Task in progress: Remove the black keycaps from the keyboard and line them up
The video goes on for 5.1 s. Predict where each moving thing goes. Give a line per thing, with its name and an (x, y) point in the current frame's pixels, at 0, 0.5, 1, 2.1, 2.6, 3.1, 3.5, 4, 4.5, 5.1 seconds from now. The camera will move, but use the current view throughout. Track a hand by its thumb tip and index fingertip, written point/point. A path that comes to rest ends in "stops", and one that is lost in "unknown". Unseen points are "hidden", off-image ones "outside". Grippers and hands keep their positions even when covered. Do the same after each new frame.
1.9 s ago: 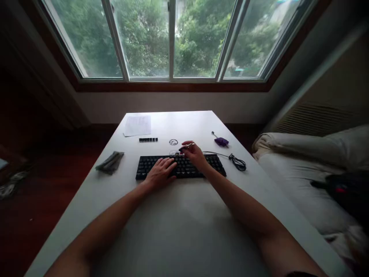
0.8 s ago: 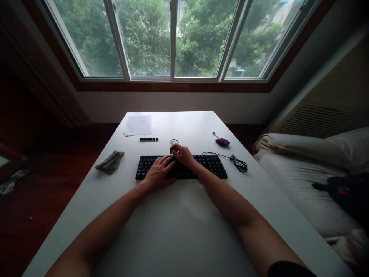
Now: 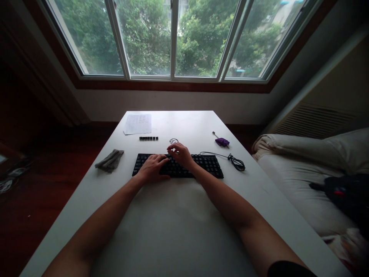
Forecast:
wire keycap puller: (171, 149) (174, 148) (173, 149) (168, 152) (170, 152) (173, 150) (174, 150) (173, 151) (173, 150) (178, 143)
black keycap: hidden hidden (166, 156) (163, 157) (156, 151) (162, 137) stops
left hand: (169, 177)/(171, 160) (168, 177)/(170, 160) (163, 162)/(164, 156) (161, 161)/(163, 156) (156, 153)/(158, 148) (161, 139)/(163, 138) (162, 139)/(164, 138) (162, 138)/(164, 137) (162, 138)/(164, 136) (166, 152)/(167, 151)
right hand: (169, 151)/(167, 151) (174, 146)/(174, 146) (175, 145)/(175, 145) (170, 148)/(170, 149) (172, 147)/(172, 148) (175, 146)/(174, 148) (175, 146)/(174, 148) (174, 147)/(174, 148) (174, 147)/(173, 149) (179, 141)/(178, 140)

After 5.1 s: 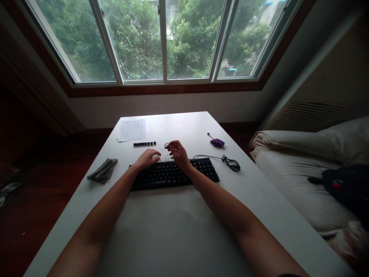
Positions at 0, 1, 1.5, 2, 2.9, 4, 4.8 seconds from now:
wire keycap puller: (170, 149) (163, 155) (166, 155) (167, 154) (171, 152) (165, 156) (165, 158)
black keycap: hidden hidden hidden (164, 162) (164, 159) (158, 161) (155, 143)
left hand: (159, 158)/(161, 157) (159, 164)/(162, 164) (159, 164)/(161, 163) (159, 164)/(161, 163) (159, 164)/(161, 162) (159, 162)/(163, 159) (154, 145)/(156, 141)
right hand: (170, 146)/(170, 145) (162, 156)/(160, 156) (165, 156)/(165, 156) (167, 154)/(169, 156) (172, 147)/(174, 150) (166, 153)/(168, 155) (166, 155)/(167, 157)

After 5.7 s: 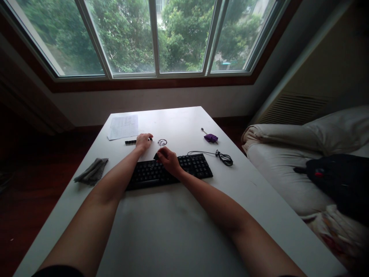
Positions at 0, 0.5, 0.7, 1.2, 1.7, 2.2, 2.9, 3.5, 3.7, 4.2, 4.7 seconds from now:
wire keycap puller: (157, 155) (157, 156) (157, 156) (161, 150) (163, 150) (161, 153) (161, 153) (163, 152) (163, 152) stops
left hand: (151, 141)/(153, 138) (151, 142)/(153, 139) (153, 147)/(154, 144) (155, 162)/(158, 161) (156, 168)/(160, 162) (155, 167)/(158, 163) stops
right hand: (158, 154)/(159, 155) (158, 154)/(158, 156) (158, 153)/(158, 155) (162, 146)/(162, 147) (163, 147)/(162, 147) (160, 151)/(159, 152) (164, 156)/(161, 153) (162, 149)/(162, 151) (163, 148)/(163, 150) (167, 146)/(165, 149) (169, 144)/(167, 147)

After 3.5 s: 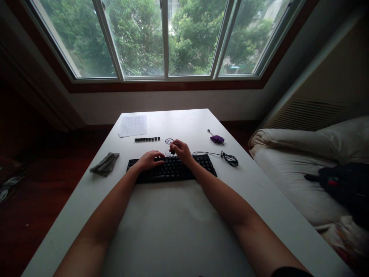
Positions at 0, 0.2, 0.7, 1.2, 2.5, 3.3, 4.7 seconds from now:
black keycap: hidden hidden hidden (169, 155) (166, 155) (162, 155) (162, 136)
left hand: (164, 163)/(165, 158) (164, 162)/(165, 159) (164, 163)/(165, 158) (164, 162)/(165, 158) (164, 158)/(167, 155) (162, 157)/(166, 153) (163, 138)/(165, 136)
right hand: (172, 145)/(172, 147) (172, 144)/(172, 147) (176, 143)/(174, 146) (178, 141)/(176, 144) (172, 144)/(171, 148) stops

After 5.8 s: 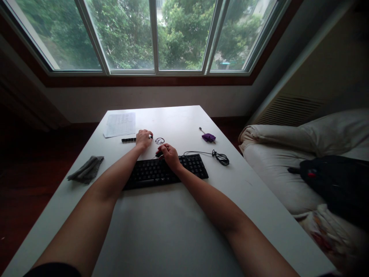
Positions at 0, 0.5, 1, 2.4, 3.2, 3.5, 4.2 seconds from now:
black keyboard: (163, 171) (163, 171) (160, 173) (155, 168) stops
wire keycap puller: (159, 153) (159, 153) (158, 154) (163, 145) (160, 145) (159, 145) (157, 148)
left hand: (152, 139)/(153, 137) (152, 139)/(153, 135) (154, 150)/(155, 149) (150, 155)/(151, 156) stops
right hand: (162, 146)/(159, 149) (160, 148)/(158, 151) (156, 151)/(155, 155) (164, 135)/(162, 144) (157, 136)/(160, 143) (156, 137)/(159, 143) (153, 143)/(157, 149)

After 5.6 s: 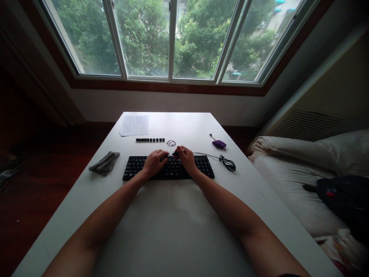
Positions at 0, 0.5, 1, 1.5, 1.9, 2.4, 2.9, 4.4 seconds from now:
right hand: (179, 146)/(176, 153) (178, 148)/(175, 154) (180, 147)/(178, 155) (171, 153)/(172, 154) (177, 150)/(177, 152) (172, 152)/(173, 151) (170, 152)/(169, 150) (174, 160)/(170, 155)

